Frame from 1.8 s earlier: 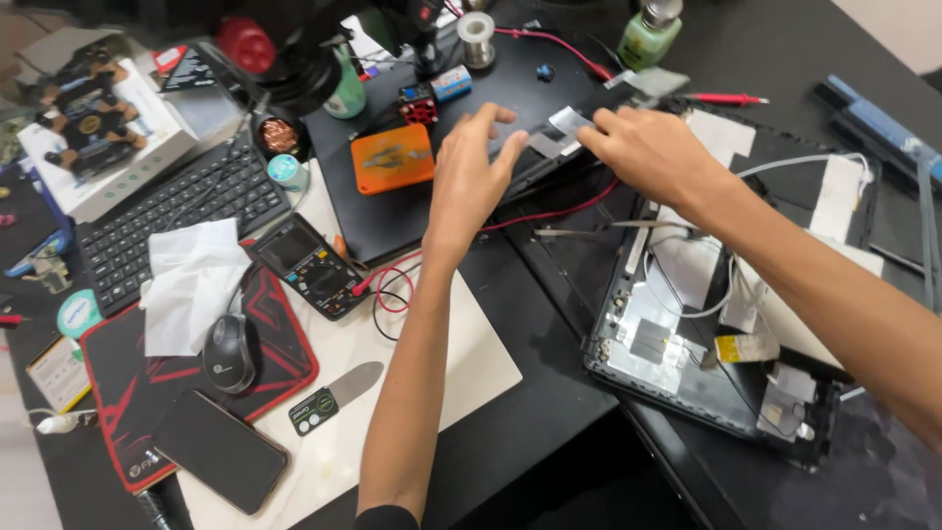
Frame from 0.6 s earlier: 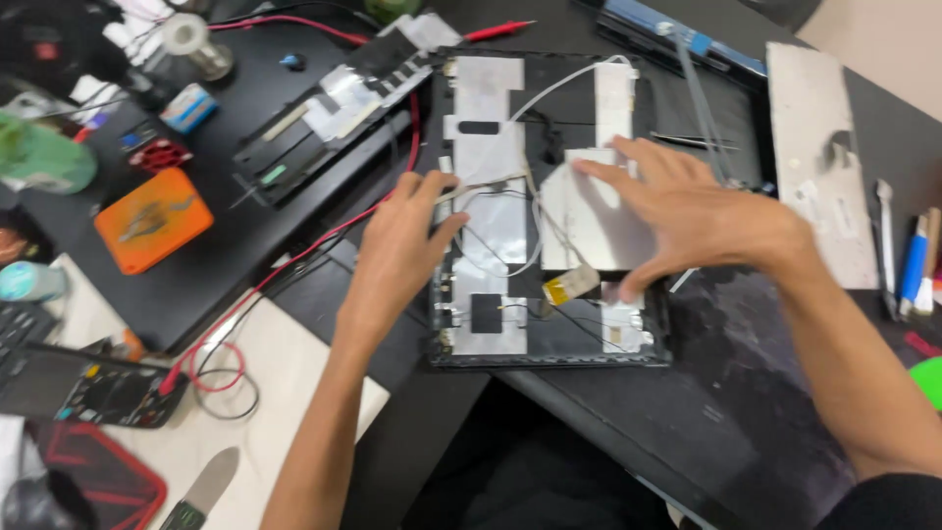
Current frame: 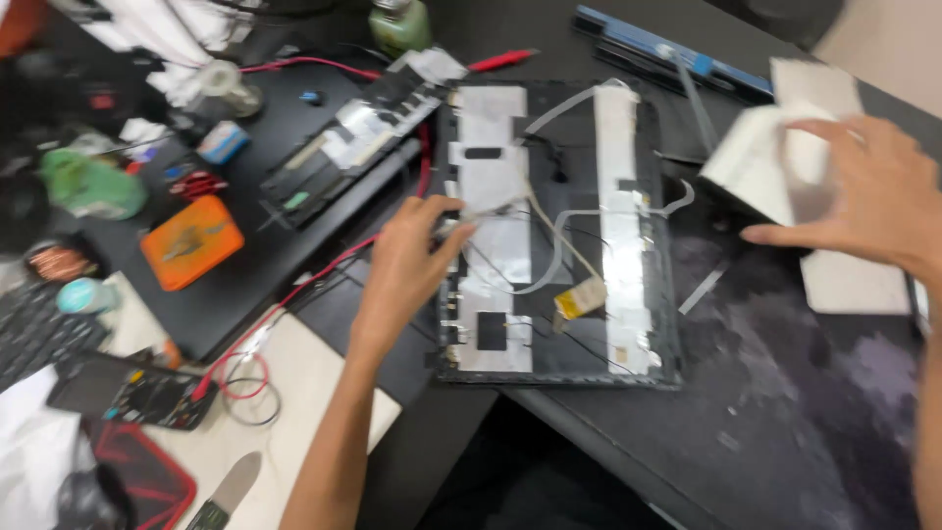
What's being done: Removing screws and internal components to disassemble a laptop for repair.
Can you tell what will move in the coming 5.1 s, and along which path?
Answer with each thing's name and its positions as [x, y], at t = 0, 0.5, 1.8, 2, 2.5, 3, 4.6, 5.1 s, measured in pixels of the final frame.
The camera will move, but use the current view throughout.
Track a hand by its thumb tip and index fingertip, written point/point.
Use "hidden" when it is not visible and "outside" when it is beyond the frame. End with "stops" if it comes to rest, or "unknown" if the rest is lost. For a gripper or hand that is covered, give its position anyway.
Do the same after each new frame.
white box with black sides: [768, 165] [782, 180] [745, 235] stops
laptop lid back cover with foil and wires: [556, 233] [556, 233] [570, 240] [572, 241] [570, 240] [563, 229] [414, 249] [397, 243]
grey display cable with yellow connector: [542, 218] [542, 218] [542, 218] [542, 218] [542, 218] [550, 203] [400, 162] [526, 138]
left hand: [471, 227]/[459, 205] [480, 239]/[467, 204] [469, 244]/[458, 202] [468, 242]/[454, 196] [466, 234]/[455, 203] [446, 255]/[447, 229] [352, 322]/[334, 273] [341, 322]/[322, 281]
right hand: [756, 241]/[797, 128] [747, 208]/[784, 145] [663, 228]/[669, 194] [671, 226]/[690, 178] [675, 229]/[675, 181] [659, 186]/[655, 137] [393, 153]/[406, 153] unknown

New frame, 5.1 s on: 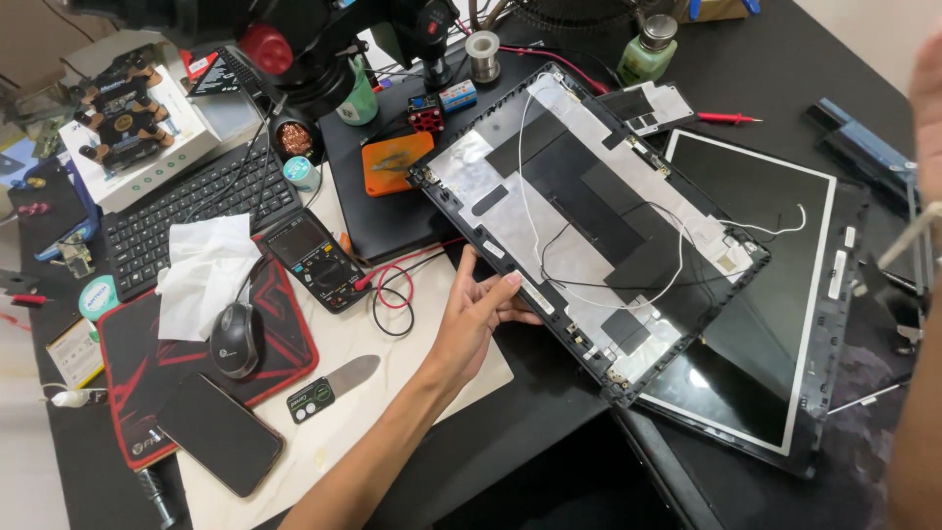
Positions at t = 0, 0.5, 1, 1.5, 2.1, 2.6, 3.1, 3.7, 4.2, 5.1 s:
laptop lid back cover with foil and wires: [589, 233] [590, 233] [624, 222] [655, 228] [649, 241] [646, 251] [644, 257] [644, 254] [616, 226] [626, 209]
grey display cable with yellow connector: [758, 191] [853, 214] [934, 234] outside stops
thin metal hinge bracket: [914, 213] [914, 213] [914, 213] [914, 213] [914, 213] [932, 213] outside outside [821, 266] [817, 227]
left hand: [515, 275]/[505, 236] [522, 283]/[497, 234] [558, 283]/[529, 232] [597, 306]/[582, 255] [595, 306]/[585, 261] [588, 311]/[574, 274] [578, 312]/[561, 267] [574, 315]/[557, 273] [576, 315]/[562, 296] [606, 284]/[619, 260]

